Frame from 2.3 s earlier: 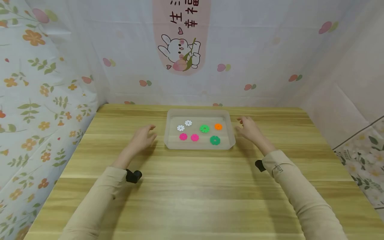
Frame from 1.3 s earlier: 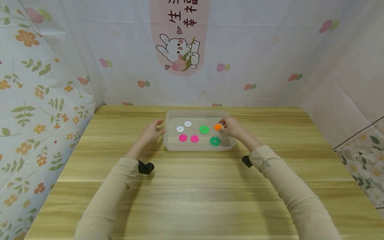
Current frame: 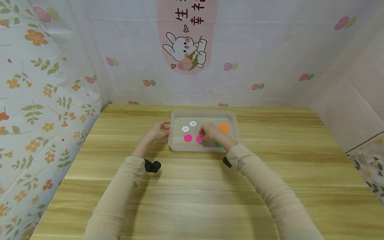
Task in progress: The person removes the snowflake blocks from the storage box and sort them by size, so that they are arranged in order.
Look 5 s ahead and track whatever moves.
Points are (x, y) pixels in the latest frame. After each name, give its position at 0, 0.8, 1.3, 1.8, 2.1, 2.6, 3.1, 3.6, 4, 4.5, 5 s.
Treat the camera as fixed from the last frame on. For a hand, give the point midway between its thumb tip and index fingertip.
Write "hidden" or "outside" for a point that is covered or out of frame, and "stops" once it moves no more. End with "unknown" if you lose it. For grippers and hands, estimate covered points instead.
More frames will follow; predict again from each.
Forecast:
pink snowflake block: (199, 139) (198, 140) (199, 138) (195, 141) (186, 149) (176, 165) (174, 169) stops
right hand: (203, 138) (201, 139) (203, 138) (197, 141) (189, 148) (179, 164) (177, 169) (179, 164) (181, 147) (187, 138) (189, 138)

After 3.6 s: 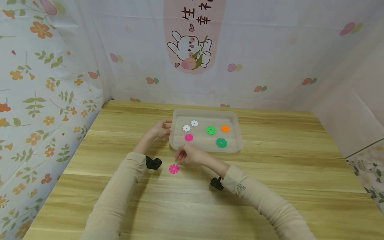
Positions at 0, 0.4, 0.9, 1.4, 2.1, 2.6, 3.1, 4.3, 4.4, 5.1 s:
pink snowflake block: (189, 137) (189, 137) (189, 137) (188, 137) (188, 138) (189, 139) (192, 138) (186, 162) (187, 165) (188, 168)
right hand: (180, 163) (182, 147) (188, 137) (190, 138) (190, 139) (190, 139) (194, 139) (190, 161) (189, 165) (189, 167)

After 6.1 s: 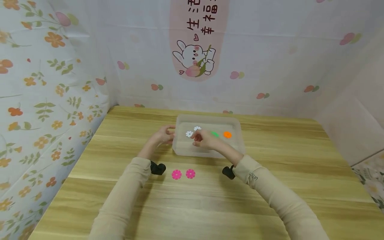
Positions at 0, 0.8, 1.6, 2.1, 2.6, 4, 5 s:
white snowflake block: (197, 129) (197, 129) (197, 129) (197, 131) (201, 132) (203, 155) (202, 173)
right hand: (194, 142) (201, 127) (199, 129) (200, 131) (202, 132) (206, 155) (205, 173)

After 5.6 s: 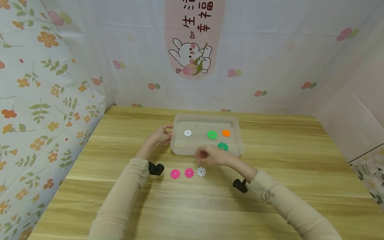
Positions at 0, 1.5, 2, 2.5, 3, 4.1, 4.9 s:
white snowflake block: (188, 133) (188, 133) (186, 134) (188, 135) (193, 135) (209, 149) (213, 172)
right hand: (199, 162) (190, 132) (188, 135) (190, 134) (196, 135) (210, 149) (216, 172)

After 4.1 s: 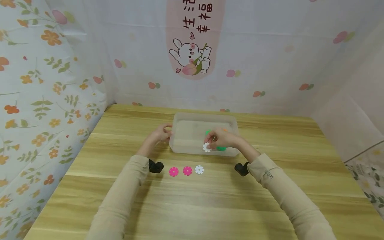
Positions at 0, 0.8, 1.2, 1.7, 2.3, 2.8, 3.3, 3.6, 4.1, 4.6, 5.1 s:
white snowflake block: (207, 147) (212, 170) stops
orange snowflake block: (225, 132) (225, 132) (225, 132) (225, 132) (225, 132) (225, 132) (224, 133) (223, 132) (225, 133) (226, 135) (227, 141)
right hand: (209, 147) (214, 169) (215, 171) (215, 164) (223, 134) (224, 130) (226, 132) (225, 134) (227, 136) (228, 137) (229, 143)

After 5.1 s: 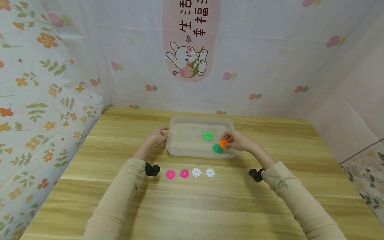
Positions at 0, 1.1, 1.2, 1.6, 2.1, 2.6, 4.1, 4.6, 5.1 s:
orange snowflake block: (224, 143) (222, 172) stops
dark green snowflake block: (218, 149) (218, 149) (218, 149) (218, 149) (218, 149) (218, 149) (220, 148) (228, 149) (235, 163)
right hand: (226, 145) (225, 174) (224, 174) (224, 174) (224, 161) (220, 147) (224, 148) (229, 149) (237, 162)

